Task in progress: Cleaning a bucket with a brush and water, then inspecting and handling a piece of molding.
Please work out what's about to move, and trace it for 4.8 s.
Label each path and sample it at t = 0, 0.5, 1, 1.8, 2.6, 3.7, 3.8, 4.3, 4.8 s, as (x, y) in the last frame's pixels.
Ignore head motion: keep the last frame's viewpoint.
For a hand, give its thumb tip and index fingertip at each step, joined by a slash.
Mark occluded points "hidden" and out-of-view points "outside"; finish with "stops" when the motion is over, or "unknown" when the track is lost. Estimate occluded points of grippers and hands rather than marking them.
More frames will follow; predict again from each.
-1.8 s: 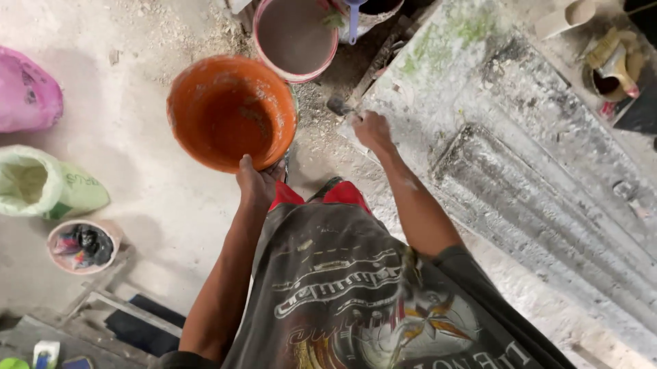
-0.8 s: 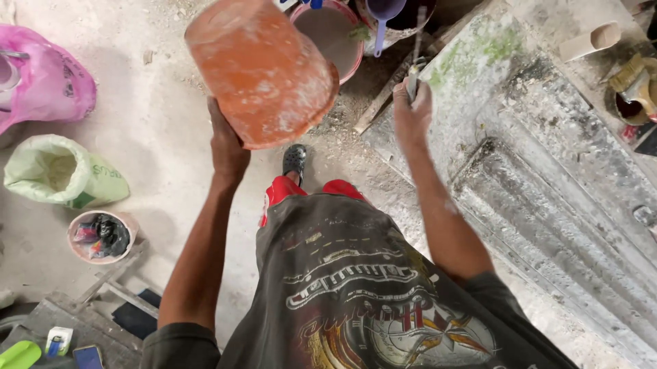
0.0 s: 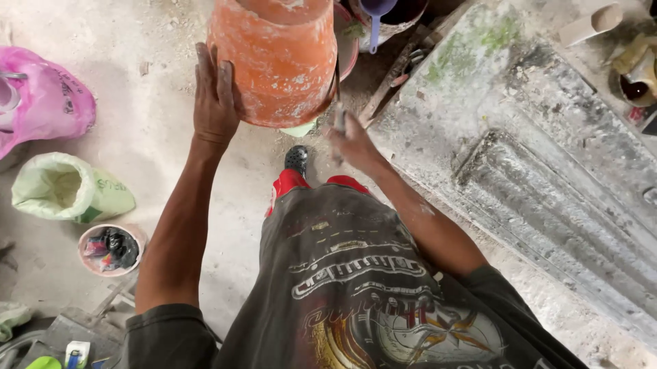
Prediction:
orange plastic bucket: (273, 59) (361, 70) (447, 143) (493, 155) (490, 166) (492, 168) (495, 165) (496, 166) (482, 162)
metal putty scraper: (338, 100) (441, 100) (437, 122) (466, 157) (506, 161) (551, 205) (584, 226) (505, 152) (490, 174)
left hand: (238, 77)/(230, 59) (307, 98)/(296, 58) (401, 138)/(394, 125) (481, 127)/(492, 105) (512, 134)/(517, 127) (508, 133)/(523, 129) (508, 127)/(522, 120) (489, 135)/(510, 120) (481, 157)/(500, 133)
right hand: (331, 126)/(341, 116) (420, 117)/(423, 111) (426, 131)/(426, 123) (472, 170)/(469, 160) (507, 177)/(504, 170) (545, 231)/(544, 222) (557, 236)/(549, 226) (488, 158)/(483, 158) (477, 159)/(462, 162)

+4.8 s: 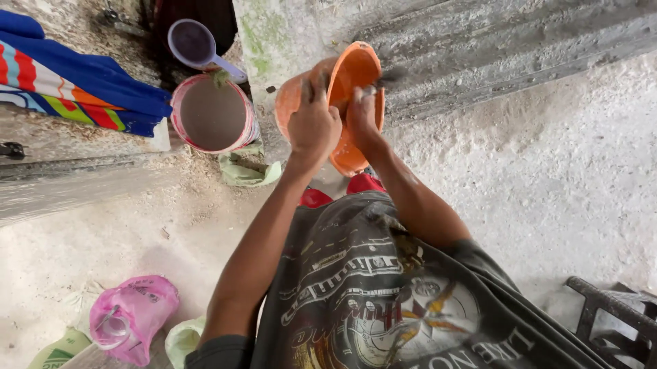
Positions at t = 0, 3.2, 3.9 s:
orange plastic bucket: (334, 106) (297, 118) (302, 108)
metal putty scraper: (378, 84) (288, 157) (316, 159)
left hand: (326, 105)/(318, 71) (290, 162)/(256, 149) (292, 147)/(264, 139)
right hand: (351, 89)/(350, 100) (298, 162)/(298, 163) (334, 170)/(330, 161)

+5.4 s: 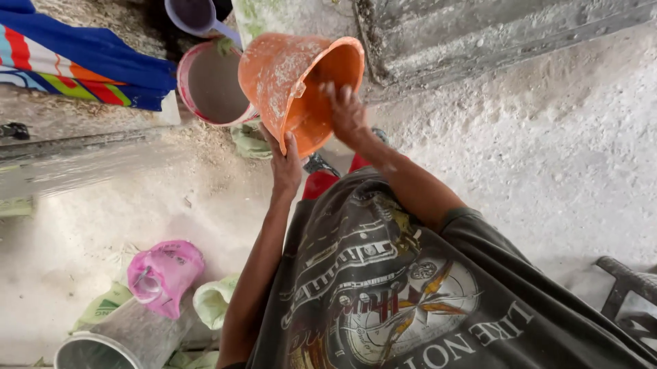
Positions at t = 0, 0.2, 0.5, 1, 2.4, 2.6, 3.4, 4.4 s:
orange plastic bucket: (301, 90) (292, 97) (292, 92) (288, 100) (293, 94) (292, 95) (281, 100) (113, 173)
metal putty scraper: (322, 84) (288, 119) (286, 111) (287, 135) (339, 87) (324, 125) (323, 108) (186, 93)
left hand: (286, 131)/(258, 126) (276, 133)/(251, 134) (276, 133)/(251, 126) (287, 144)/(258, 139) (292, 141)/(267, 135) (292, 141)/(266, 136) (289, 143)/(263, 143) (138, 225)/(101, 224)
right hand: (333, 112)/(323, 91) (307, 129)/(304, 116) (312, 113)/(315, 123) (304, 142)/(302, 135) (347, 121)/(350, 115) (349, 130)/(345, 117) (350, 142)/(342, 129) (207, 148)/(218, 113)

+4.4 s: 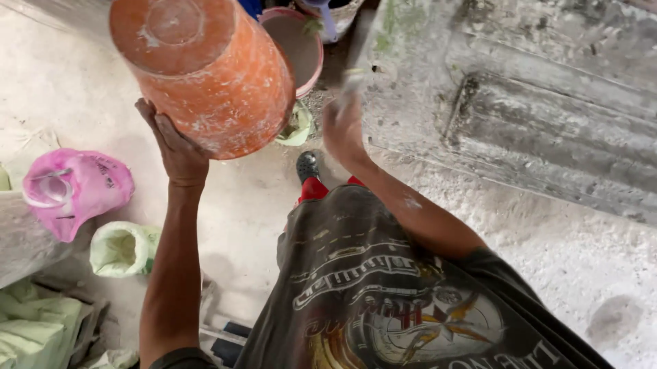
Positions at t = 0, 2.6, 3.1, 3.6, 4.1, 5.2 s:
orange plastic bucket: (205, 74) (474, 64) (437, 95) (434, 97) (443, 105) (390, 112)
metal putty scraper: (355, 62) (574, 43) (574, 43) (574, 43) hidden hidden
red-tipped paintbrush: hidden (431, 89) (409, 109) (445, 83) (423, 127) (412, 170)
left hand: (191, 136)/(155, 111) (449, 60)/(448, 33) (406, 68)/(434, 47) (402, 72)/(405, 56) (396, 136)/(416, 93) (356, 148)/(347, 133)
right hand: (319, 112)/(344, 90) (448, 73)/(436, 79) (406, 107)/(414, 88) (447, 67)/(441, 72) (412, 116)/(411, 118) (420, 166)/(417, 160)

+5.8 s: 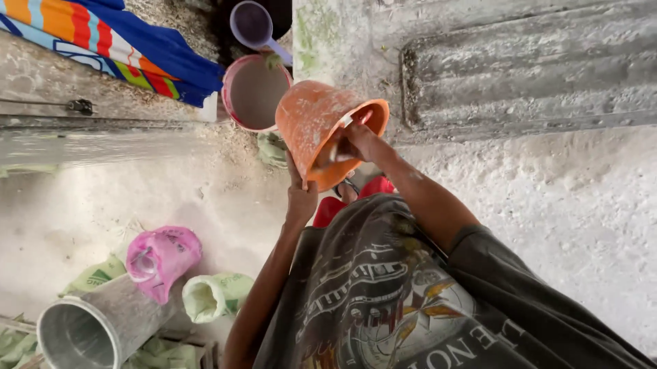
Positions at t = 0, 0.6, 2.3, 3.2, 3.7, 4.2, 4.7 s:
orange plastic bucket: (328, 128) (330, 120) (335, 113) (337, 104) (322, 99) (317, 101) (330, 109)
red-tipped paintbrush: (341, 141) (372, 122) (392, 120) (382, 122) (340, 132) (346, 136) (372, 146)
left hand: (313, 180)/(288, 145) (313, 172)/(289, 147) (320, 164)/(294, 137) (330, 156)/(287, 134) (314, 148)/(281, 131) (306, 152)/(280, 139) (303, 144)/(280, 131)
right hand: (351, 138)/(346, 133) (362, 128)/(363, 122) (373, 117)/(372, 111) (371, 130)/(373, 118) (343, 116)/(345, 116) (349, 135)/(343, 132) (377, 132)/(374, 133)

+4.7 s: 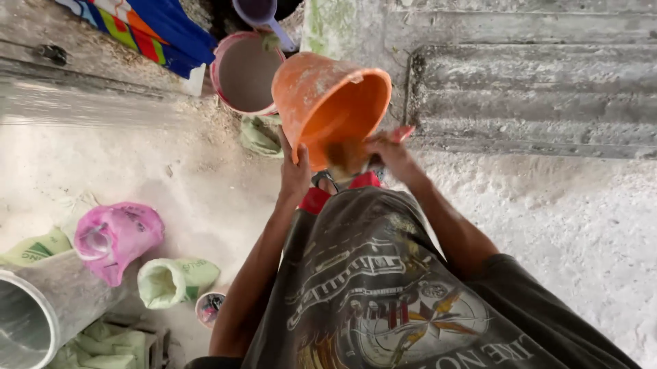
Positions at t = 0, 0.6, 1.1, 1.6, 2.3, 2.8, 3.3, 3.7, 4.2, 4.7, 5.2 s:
orange plastic bucket: (331, 109) (314, 112) (309, 117) (316, 118) (319, 111) (308, 108) (307, 109) (309, 112) (314, 87) (321, 89) (304, 103)
red-tipped paintbrush: (364, 150) (354, 141) (325, 145) (343, 156) (365, 129) (321, 138) (320, 148) (336, 161) (349, 142) (334, 116) (338, 112)
left hand: (300, 140)/(276, 122) (301, 149)/(286, 152) (294, 162)/(266, 141) (299, 160)/(271, 143) (297, 147)/(277, 143) (293, 158)/(263, 139) (294, 158)/(271, 144) (295, 151)/(267, 137) (279, 119)/(260, 107) (299, 134)/(277, 90) (286, 138)/(261, 106)
right hand: (372, 138)/(368, 138) (357, 144)/(357, 130) (337, 120)/(332, 124) (350, 145)/(350, 145) (357, 134)/(358, 126) (329, 121)/(328, 129) (325, 134)/(323, 136) (344, 151)/(344, 148) (349, 141)/(351, 133) (334, 117)/(326, 109) (325, 108)/(324, 105)

